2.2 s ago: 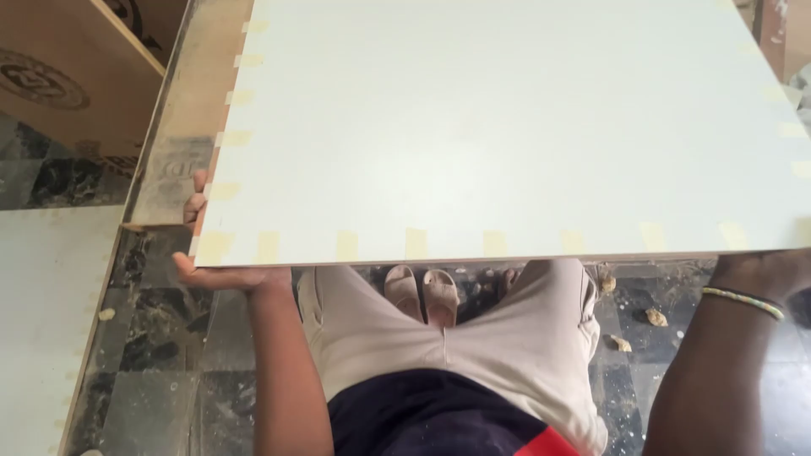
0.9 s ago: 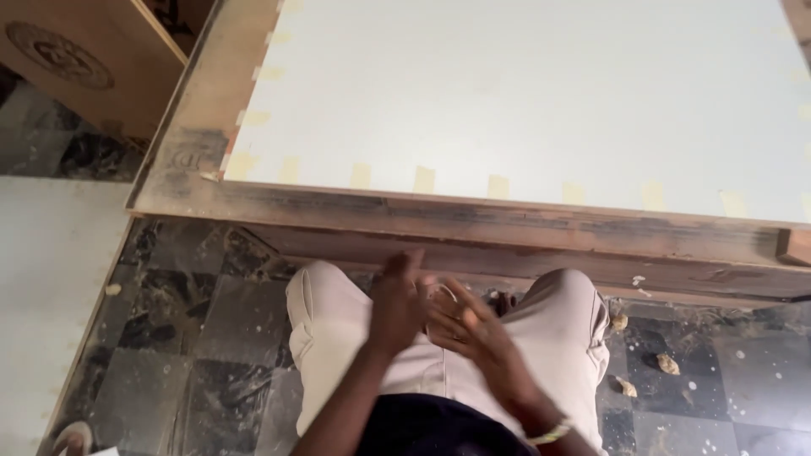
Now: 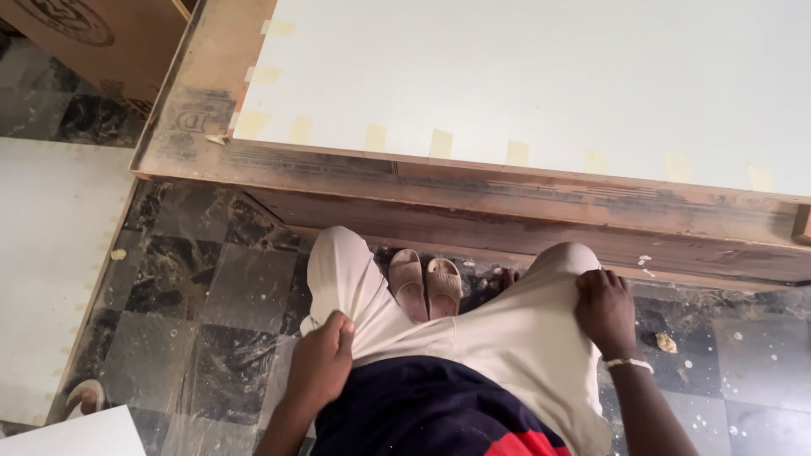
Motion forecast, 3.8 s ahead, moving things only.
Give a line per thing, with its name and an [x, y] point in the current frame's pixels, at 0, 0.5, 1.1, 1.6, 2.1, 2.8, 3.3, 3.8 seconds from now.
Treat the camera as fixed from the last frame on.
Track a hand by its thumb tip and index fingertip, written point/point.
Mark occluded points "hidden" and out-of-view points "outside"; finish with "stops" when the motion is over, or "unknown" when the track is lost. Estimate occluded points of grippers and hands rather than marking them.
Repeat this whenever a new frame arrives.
large white laminated board: [532, 44] [532, 44] [532, 44] [532, 44] [502, 41] [508, 44] [479, 139] [458, 152]
bunch of masking tape scraps: [251, 123] [251, 123] [251, 123] [251, 123] [246, 157] [341, 221] [383, 295] [388, 285]
strip of masking tape: [300, 130] [300, 130] [300, 130] [300, 130] [303, 164] [391, 223] [419, 305] hidden
strip of masking tape: [375, 137] [375, 137] [375, 137] [375, 137] [381, 171] [468, 218] [473, 252] [485, 324]
strip of masking tape: [441, 144] [441, 144] [441, 144] [441, 144] [456, 175] [542, 206] [492, 332] [537, 337]
strip of masking tape: [517, 153] [517, 153] [517, 153] [517, 153] [549, 175] [653, 172] [715, 234] [720, 198]
strip of masking tape: [596, 162] [596, 162] [596, 162] [596, 162] [632, 194] hidden hidden hidden
left hand: [350, 321]/[346, 327] [380, 343]/[360, 323] [516, 401]/[513, 367] [425, 271]/[420, 246] [269, 140]/[237, 131] [343, 231]/[317, 213] [385, 308]/[370, 278] [383, 323]/[373, 273]
right hand: [583, 290]/[584, 288] [558, 375]/[572, 386] [514, 357]/[504, 347] [521, 341]/[474, 304] [654, 180]/[662, 114] [694, 185]/[692, 119] [485, 316]/[491, 248] [368, 313]/[393, 246]

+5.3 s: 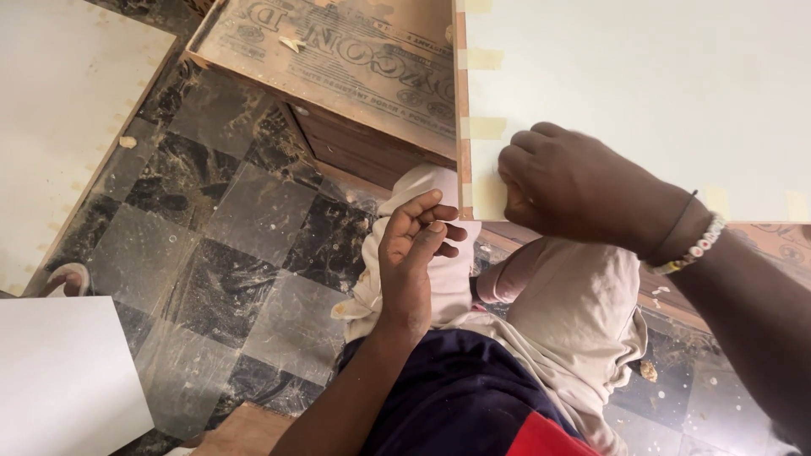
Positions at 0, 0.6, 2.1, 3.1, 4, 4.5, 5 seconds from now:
large white laminated board: [665, 82] [665, 82] [665, 82] [665, 82] [665, 82] [630, 119] [654, 130]
bunch of masking tape scraps: [488, 196] [488, 196] [488, 196] [398, 201] hidden hidden hidden
strip of masking tape: hidden hidden [493, 226] hidden [466, 230] [479, 267] [494, 309]
left hand: [438, 227]/[439, 198] [473, 185]/[469, 146] [470, 214]/[462, 175] [403, 200]/[409, 202] [558, 26]/[540, 56] [571, 40]/[559, 54] [585, 69]/[562, 67]
right hand: [519, 191]/[538, 188] [469, 234]/[517, 183] [641, 155]/[653, 148] [420, 249]/[462, 186] [471, 234]/[468, 226] [461, 271]/[457, 263] [524, 331]/[522, 325]

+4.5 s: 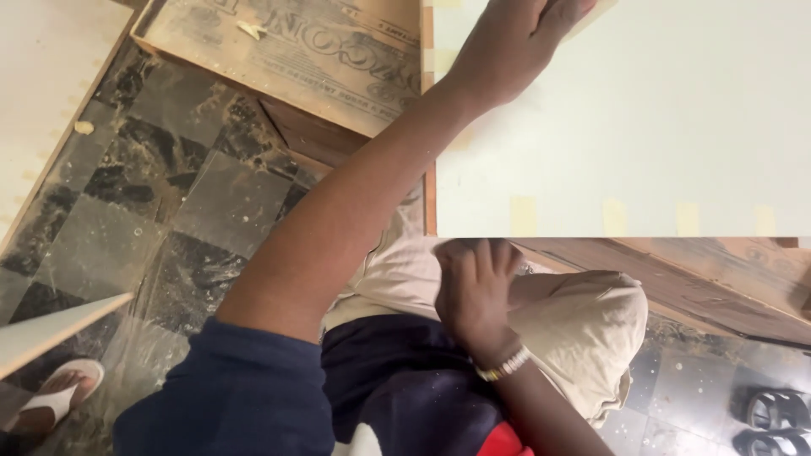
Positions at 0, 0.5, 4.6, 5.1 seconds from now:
large white laminated board: [653, 95] [674, 104] hidden [785, 57]
strip of masking tape: [472, 270] [486, 317] hidden hidden
strip of masking tape: [615, 218] [615, 218] hidden [596, 200]
left hand: outside/[572, 10] [602, 28]/[574, 23] unknown
right hand: [454, 259]/[450, 251] [518, 342]/[517, 334] [525, 219]/[589, 168] [600, 188]/[607, 182]

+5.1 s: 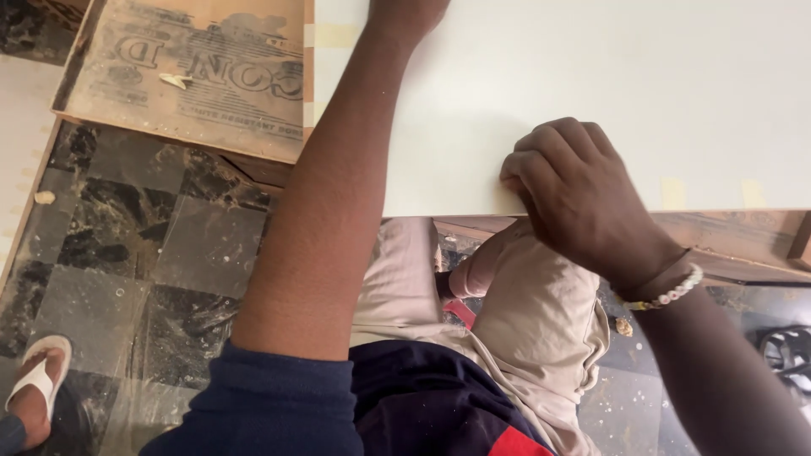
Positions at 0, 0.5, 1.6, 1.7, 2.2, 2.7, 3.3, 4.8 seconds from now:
large white laminated board: [583, 70] [583, 70] [583, 70] [583, 70] [597, 26] [588, 58] [582, 71] [589, 54]
bunch of masking tape scraps: hidden hidden hidden [523, 27] [529, 11] [494, 1] [499, 8] [541, 86]
strip of masking tape: [507, 198] [500, 211] [477, 240] [516, 151] hidden hidden hidden hidden
right hand: [507, 186]/[511, 179] [502, 216]/[517, 185] [478, 247]/[481, 241] [538, 185]/[538, 176] [569, 128]/[578, 72] [517, 224]/[565, 166] [529, 227]/[574, 186] [531, 157]/[526, 141]

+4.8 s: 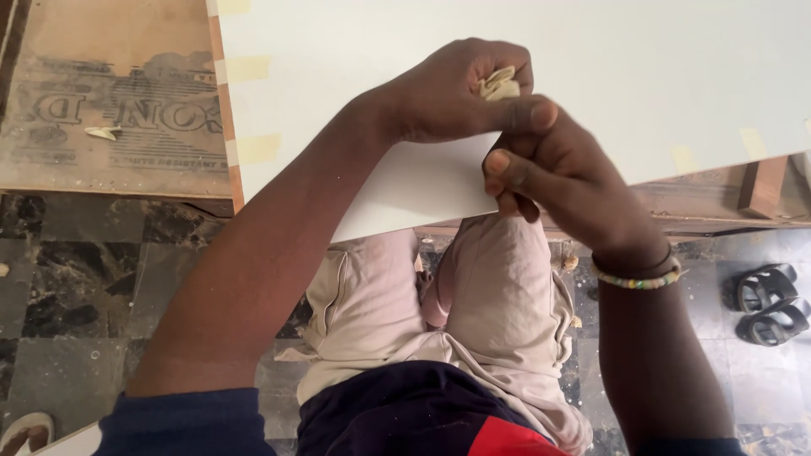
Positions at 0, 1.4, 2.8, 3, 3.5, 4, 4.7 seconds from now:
large white laminated board: [545, 44] [537, 76] [530, 79] stops
bunch of masking tape scraps: [499, 85] [460, 41] [459, 46] [457, 46] [463, 48] [461, 56] [462, 58]
left hand: [547, 117]/[512, 111] [504, 4]/[490, 37] outside/[478, 53] [497, 3]/[475, 56] [506, 1]/[481, 56] [487, 17]/[477, 67] [493, 14]/[476, 70]
right hand: [497, 159]/[491, 141] [561, 208]/[606, 158] [581, 207]/[622, 152] [586, 201]/[625, 154] [596, 193]/[634, 164] [619, 163]/[631, 167] [580, 201]/[619, 164]

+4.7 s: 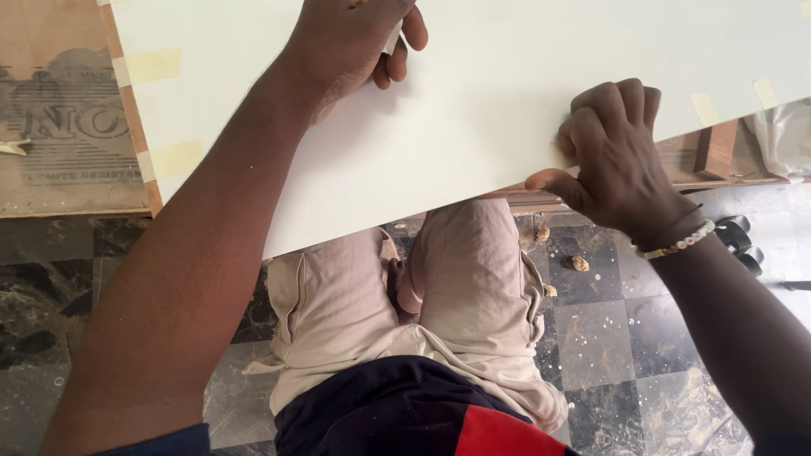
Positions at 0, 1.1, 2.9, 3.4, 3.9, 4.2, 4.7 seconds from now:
large white laminated board: [469, 57] [469, 57] [460, 28] [440, 49] [472, 50] [473, 57] [473, 57]
bunch of masking tape scraps: [390, 35] [390, 31] [383, 10] outside outside outside outside
strip of masking tape: [565, 152] [570, 185] hidden hidden hidden hidden hidden
strip of masking tape: hidden [641, 129] [628, 120] [587, 176] [595, 207] [595, 207] [587, 200]
left hand: outside/[410, 47] outside/[409, 44] outside/[423, 15] outside outside outside outside
right hand: [537, 185]/[579, 140] [562, 207]/[585, 200] [790, 26]/[773, 36] [776, 92]/[755, 88] unknown

